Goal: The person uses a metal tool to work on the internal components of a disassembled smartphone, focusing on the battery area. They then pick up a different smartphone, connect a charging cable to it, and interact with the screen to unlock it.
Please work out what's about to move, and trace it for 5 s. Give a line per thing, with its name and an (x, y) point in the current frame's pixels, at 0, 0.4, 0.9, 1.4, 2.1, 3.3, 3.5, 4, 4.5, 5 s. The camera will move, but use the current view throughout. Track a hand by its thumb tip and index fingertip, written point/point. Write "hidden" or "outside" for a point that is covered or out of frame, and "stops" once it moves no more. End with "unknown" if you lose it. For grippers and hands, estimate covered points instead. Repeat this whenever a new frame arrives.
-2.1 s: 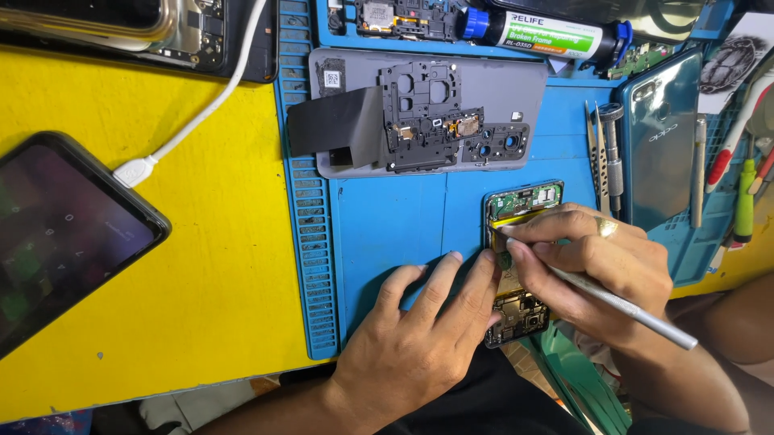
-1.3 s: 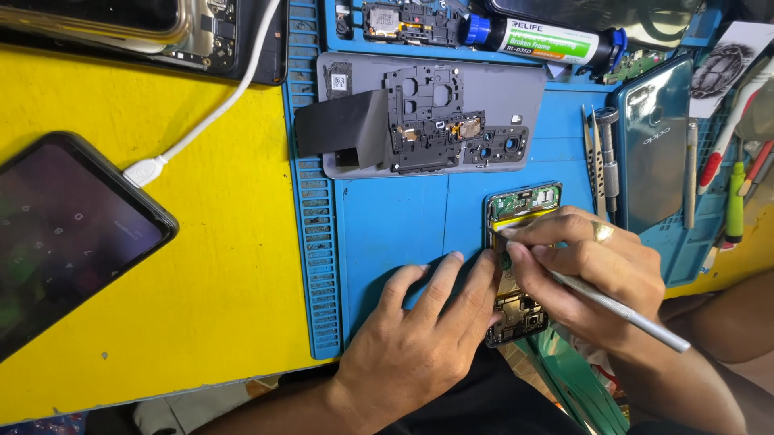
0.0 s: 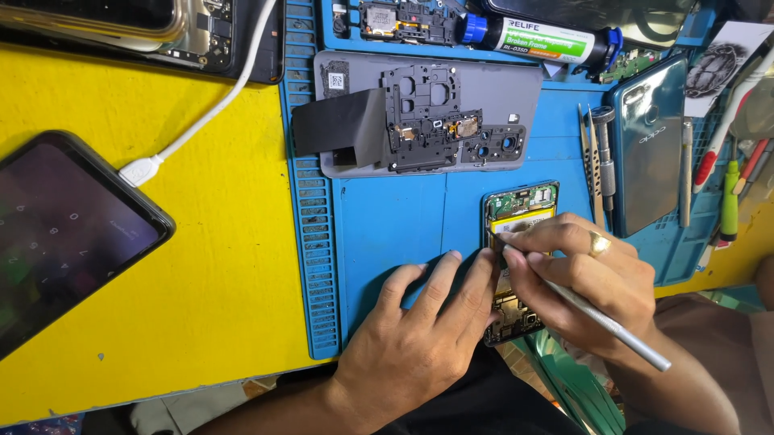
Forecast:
silver metal craft knife: (588, 307) (571, 315) (577, 307) (580, 307) (589, 295) (615, 305) (618, 369) (630, 359) (615, 303) outside
left hand: (495, 304)/(492, 265) (495, 304)/(492, 270) (494, 304)/(492, 267) (495, 309)/(493, 268) (495, 308)/(494, 267) (503, 321)/(498, 287) (508, 343)/(506, 338) (474, 318)/(470, 308) (510, 323)/(507, 271) (521, 316)/(511, 266)
right hand: (505, 258)/(537, 278) (506, 283)/(517, 273) (515, 274)/(520, 273) (512, 274)/(528, 278) (517, 275)/(530, 275) (528, 291)/(550, 283) (523, 360)/(547, 353) (551, 363)/(569, 332) (529, 278)/(552, 262) (763, 223)/(749, 200)

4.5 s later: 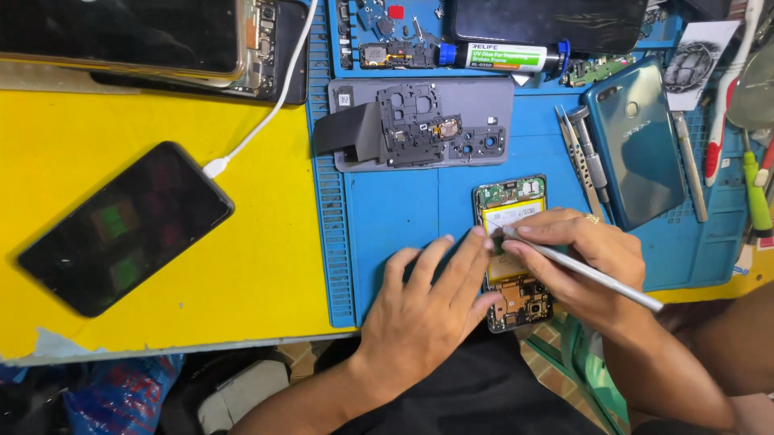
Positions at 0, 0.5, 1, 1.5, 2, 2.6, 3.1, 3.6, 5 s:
silver metal craft knife: (580, 268) (770, 217) outside outside (573, 243) (554, 247) (548, 257) (555, 252) (525, 298)
left hand: (498, 296)/(487, 245) (507, 289)/(492, 242) (499, 297)/(492, 243) (502, 303)/(494, 250) (493, 285)/(481, 243) (489, 276)/(480, 239) (487, 273)/(478, 238) (487, 273)/(476, 244) (367, 402)/(331, 403)
right hand: (506, 249)/(523, 234) (712, 190)/(712, 175) outside outside (495, 225)/(508, 222) (485, 224)/(498, 220) (483, 230)/(494, 223) (486, 229)/(506, 232) (488, 284)/(490, 307)

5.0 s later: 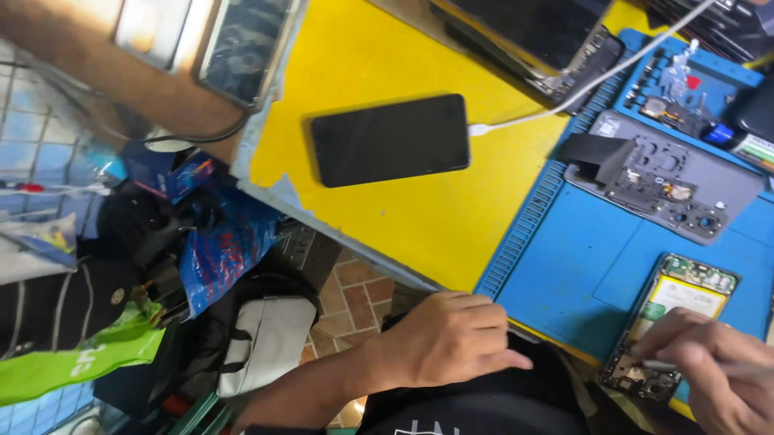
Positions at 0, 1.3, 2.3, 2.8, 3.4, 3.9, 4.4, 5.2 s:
silver metal craft knife: (714, 369) (517, 303) hidden hidden outside outside (700, 287) (700, 287)
black smartphone with lock screen: (391, 140) (427, 156) (430, 164) (431, 168) (428, 165) (431, 160) (435, 155) (432, 107)
white charging cable: (593, 87) (625, 90) (630, 120) (631, 124) (650, 111) (663, 111) (664, 93) (696, 109)
left hand: (529, 367)/(488, 351) (371, 200)/(387, 145) (384, 226)/(412, 135) (383, 226)/(411, 137) (388, 216)/(415, 136) (391, 199)/(390, 109) (382, 199)/(361, 102) (372, 182)/(381, 166)
right hand: (681, 338)/(656, 359) (504, 302)/(513, 249) unknown

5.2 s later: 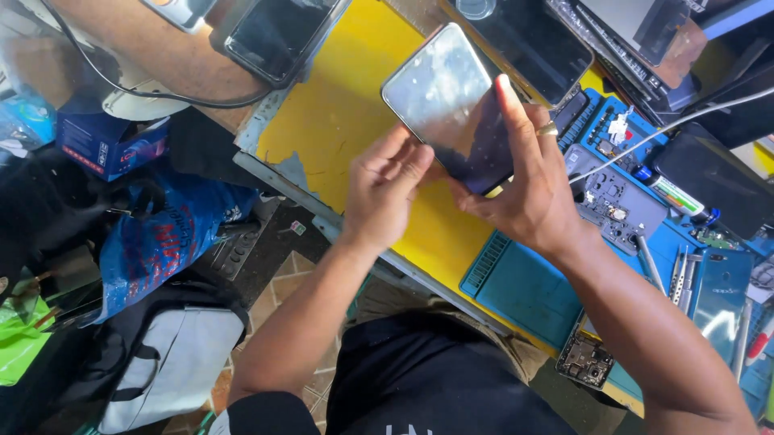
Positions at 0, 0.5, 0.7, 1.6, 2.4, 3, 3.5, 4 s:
black smartphone with lock screen: (453, 109) (461, 123) (459, 122) (457, 122) (455, 120) (455, 120) (455, 122) (464, 130)
white charging cable: (647, 139) (655, 131) (653, 131) (645, 135) (653, 142) (650, 146) (645, 147) (652, 156)
left hand: (424, 151)/(432, 139) (435, 159)/(442, 125) (432, 158)/(439, 123) (429, 159)/(437, 128) (427, 155)/(435, 136) (428, 153)/(433, 131) (428, 154)/(434, 131) (434, 160)/(442, 129)
right hand: (453, 184)/(507, 83) (474, 157)/(496, 102) (479, 154)/(495, 99) (466, 174)/(493, 99) (514, 179)/(507, 115) (518, 157)/(498, 113) (498, 168)/(492, 112) (496, 141)/(492, 150)

